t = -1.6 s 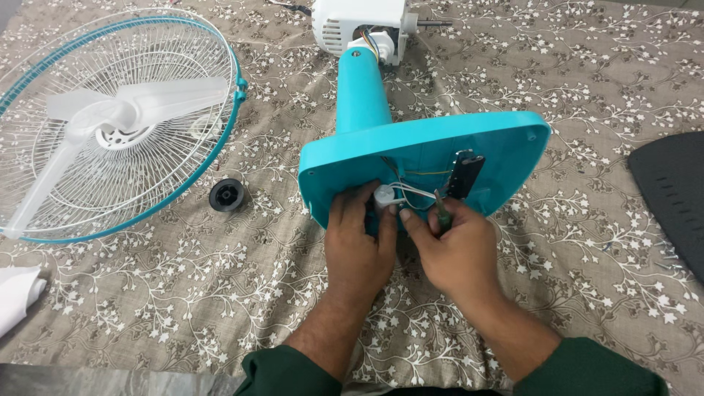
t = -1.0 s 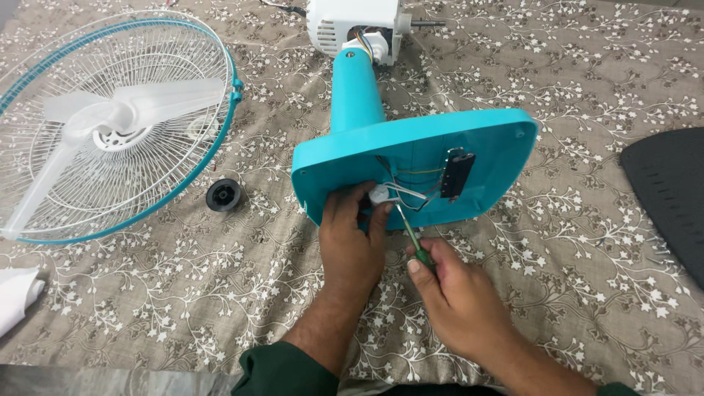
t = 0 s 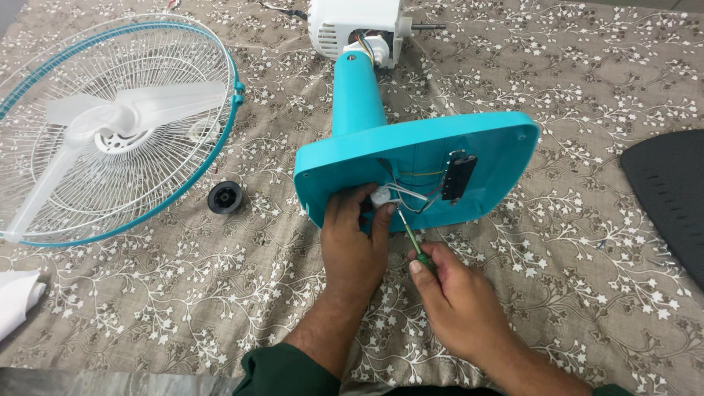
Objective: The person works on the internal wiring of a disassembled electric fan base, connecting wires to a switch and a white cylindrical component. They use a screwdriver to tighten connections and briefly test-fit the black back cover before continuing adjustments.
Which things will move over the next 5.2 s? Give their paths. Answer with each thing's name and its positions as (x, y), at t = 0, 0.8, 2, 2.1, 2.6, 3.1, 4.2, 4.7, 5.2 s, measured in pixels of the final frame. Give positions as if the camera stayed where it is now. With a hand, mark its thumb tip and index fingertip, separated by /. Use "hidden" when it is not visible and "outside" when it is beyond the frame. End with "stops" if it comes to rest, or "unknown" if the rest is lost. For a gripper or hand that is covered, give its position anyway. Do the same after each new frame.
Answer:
left hand: (391, 206)/(374, 186) (391, 206)/(373, 185) (387, 205)/(371, 186) (388, 206)/(372, 185) (388, 206)/(372, 185) (387, 207)/(371, 185) (360, 211)/(283, 174) (390, 213)/(292, 177) (388, 209)/(306, 175)
right hand: (415, 265)/(415, 252) (423, 262)/(403, 256) (427, 240)/(407, 254) (410, 253)/(406, 261) (406, 255)/(402, 261) (409, 249)/(408, 260) (415, 243)/(405, 256) (415, 241)/(414, 249) (424, 231)/(411, 250)

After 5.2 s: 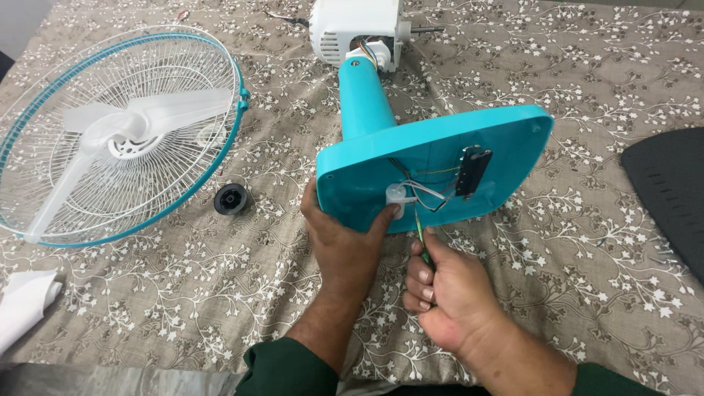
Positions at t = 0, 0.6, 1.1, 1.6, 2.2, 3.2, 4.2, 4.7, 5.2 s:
green screwdriver: (424, 244) (427, 251) (426, 250) (427, 249) (425, 252) (430, 248) (443, 293) (496, 336) (268, 266)
left hand: (395, 209)/(314, 176) (397, 212)/(314, 178) (397, 213)/(314, 178) (398, 213)/(315, 176) (398, 211)/(317, 173) (396, 207)/(323, 165) (359, 202)/(289, 175) (448, 307)/(441, 289) (253, 251)/(246, 247)
right hand: (430, 230)/(418, 249) (431, 231)/(418, 249) (425, 231)/(420, 242) (435, 240)/(424, 245) (436, 234)/(431, 240) (432, 229)/(431, 237) (432, 271)/(414, 265) (451, 314)/(449, 279) (683, 210)/outside

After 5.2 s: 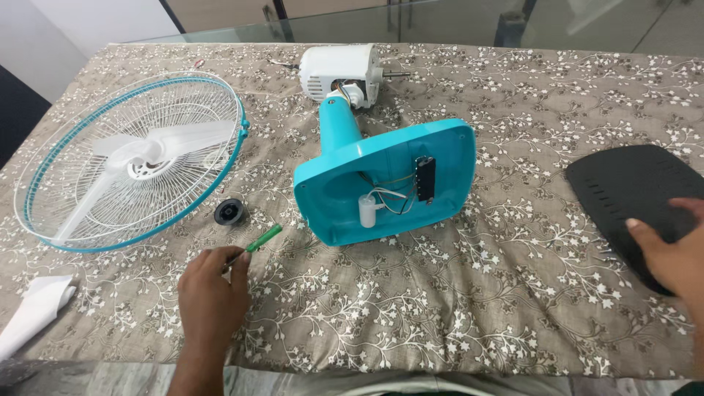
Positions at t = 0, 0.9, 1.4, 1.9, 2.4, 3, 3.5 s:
green screwdriver: (251, 247) (263, 249) (245, 261) stops
black base cover: (644, 215) (668, 221) (621, 195) (444, 319) (411, 236) (393, 194) (393, 194)
left hand: (246, 256)/(240, 254) (272, 256)/(261, 252) (337, 282)/(327, 260) (361, 292)/(369, 272) (327, 257)/(318, 240) (319, 224)/(295, 225) (319, 223)/(296, 226)
right hand: (626, 219)/(667, 213) (687, 244)/(666, 246) (640, 257)/(621, 240) (512, 262)/(498, 252) (496, 258)/(502, 234) (466, 195)/(478, 194) (470, 192)/(483, 187)

